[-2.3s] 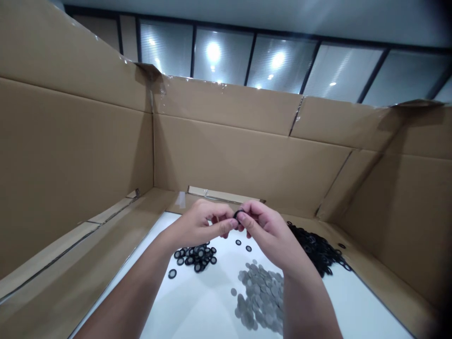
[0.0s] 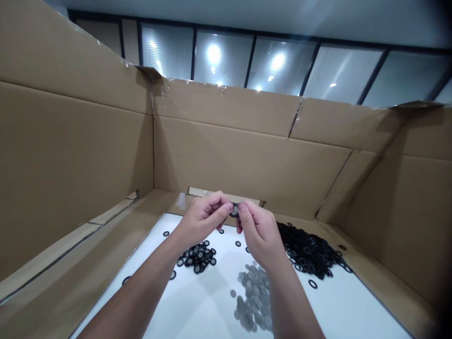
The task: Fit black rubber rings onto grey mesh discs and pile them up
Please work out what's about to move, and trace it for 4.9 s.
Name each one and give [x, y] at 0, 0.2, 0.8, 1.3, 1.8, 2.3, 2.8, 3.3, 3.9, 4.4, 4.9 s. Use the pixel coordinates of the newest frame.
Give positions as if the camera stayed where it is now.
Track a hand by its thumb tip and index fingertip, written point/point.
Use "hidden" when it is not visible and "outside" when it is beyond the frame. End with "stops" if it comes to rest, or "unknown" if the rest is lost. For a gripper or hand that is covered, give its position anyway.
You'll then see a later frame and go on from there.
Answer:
left hand: [231, 204]/[228, 215] [230, 202]/[229, 214] [229, 202]/[231, 211] [232, 203]/[229, 213] [231, 201]/[231, 210] [229, 197]/[227, 205] [229, 198]/[225, 207] [231, 202]/[230, 219] stops
right hand: [240, 204]/[240, 226] [240, 204]/[241, 223] [242, 202]/[242, 222] [239, 203]/[239, 225] [241, 202]/[239, 220] [239, 197]/[235, 209] [239, 198]/[234, 208] [242, 201]/[241, 220] stops

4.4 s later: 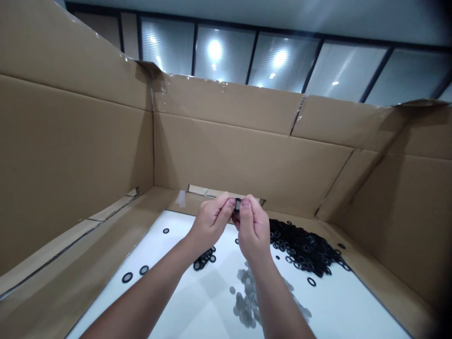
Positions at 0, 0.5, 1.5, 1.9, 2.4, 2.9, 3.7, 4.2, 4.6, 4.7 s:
left hand: [235, 201]/[231, 216] [233, 202]/[231, 219] [233, 206]/[229, 221] [234, 206]/[232, 221] [229, 195]/[227, 210] [228, 199]/[221, 215] [238, 202]/[234, 212] [234, 203]/[232, 204] [238, 203]/[231, 210] [238, 203]/[231, 210]
right hand: [243, 199]/[242, 218] [243, 203]/[244, 220] [242, 204]/[240, 220] [244, 204]/[240, 220] [240, 198]/[235, 207] [238, 201]/[236, 219] [246, 198]/[243, 216] [235, 211]/[226, 194] [232, 209]/[233, 200] [231, 209]/[231, 197]

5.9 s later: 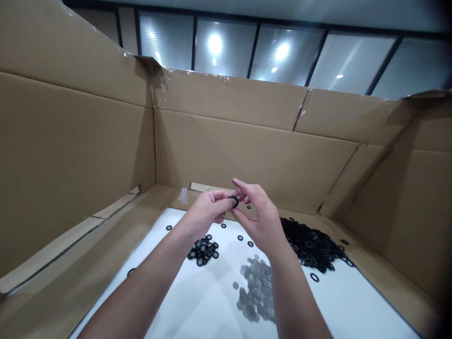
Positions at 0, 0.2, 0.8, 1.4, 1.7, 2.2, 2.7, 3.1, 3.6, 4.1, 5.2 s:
black rubber ring with grey mesh disc: [234, 202] [233, 201] [234, 201] [235, 197] [237, 198] [239, 201] [242, 203] [242, 203] [245, 207] [246, 208] [227, 208]
left hand: [239, 199]/[237, 205] [239, 200]/[238, 205] [240, 200]/[237, 206] [237, 197]/[236, 195] [235, 193]/[240, 196] [240, 200]/[242, 209] [237, 197]/[248, 203] [237, 197]/[246, 206] [238, 199]/[247, 209] [239, 200]/[246, 209] [229, 212]/[228, 211]
right hand: [235, 206]/[233, 179] [235, 207]/[233, 180] [234, 207]/[230, 182] [241, 202]/[242, 177] [244, 200]/[242, 179] [241, 204]/[238, 181] [244, 204]/[243, 179] [244, 204]/[246, 176] [245, 207]/[256, 172] [245, 207]/[256, 172] [282, 195]/[286, 175]

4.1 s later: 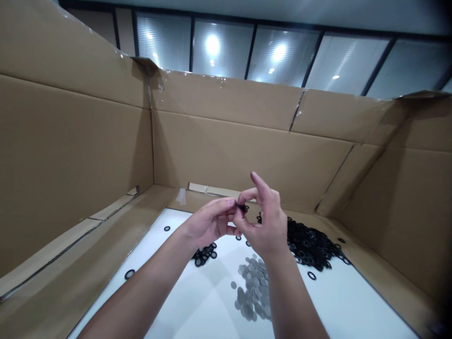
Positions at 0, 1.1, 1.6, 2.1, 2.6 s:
black rubber ring with grey mesh disc: [242, 207] [224, 207] hidden hidden hidden
black rubber ring: hidden hidden hidden [279, 242] [253, 243]
left hand: [234, 200]/[242, 209] [226, 212]/[225, 211] [202, 239]/[204, 233] [218, 239]/[218, 235] [259, 249]/[259, 245]
right hand: [241, 207]/[251, 172] [277, 195]/[281, 174] [287, 246]/[285, 241] [280, 242]/[280, 240] [259, 241]/[250, 243]

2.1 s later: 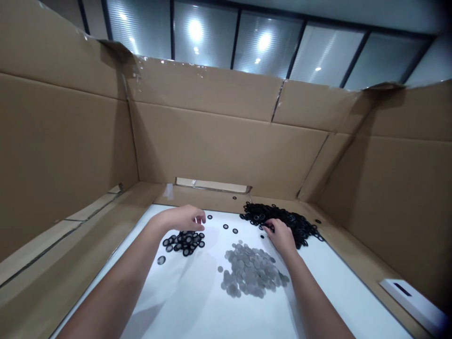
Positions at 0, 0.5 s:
black rubber ring: [263, 227] [236, 229]
left hand: [204, 228]/[205, 225] [241, 233]/[241, 230]
right hand: [263, 226]/[264, 225] [242, 227]/[235, 230]

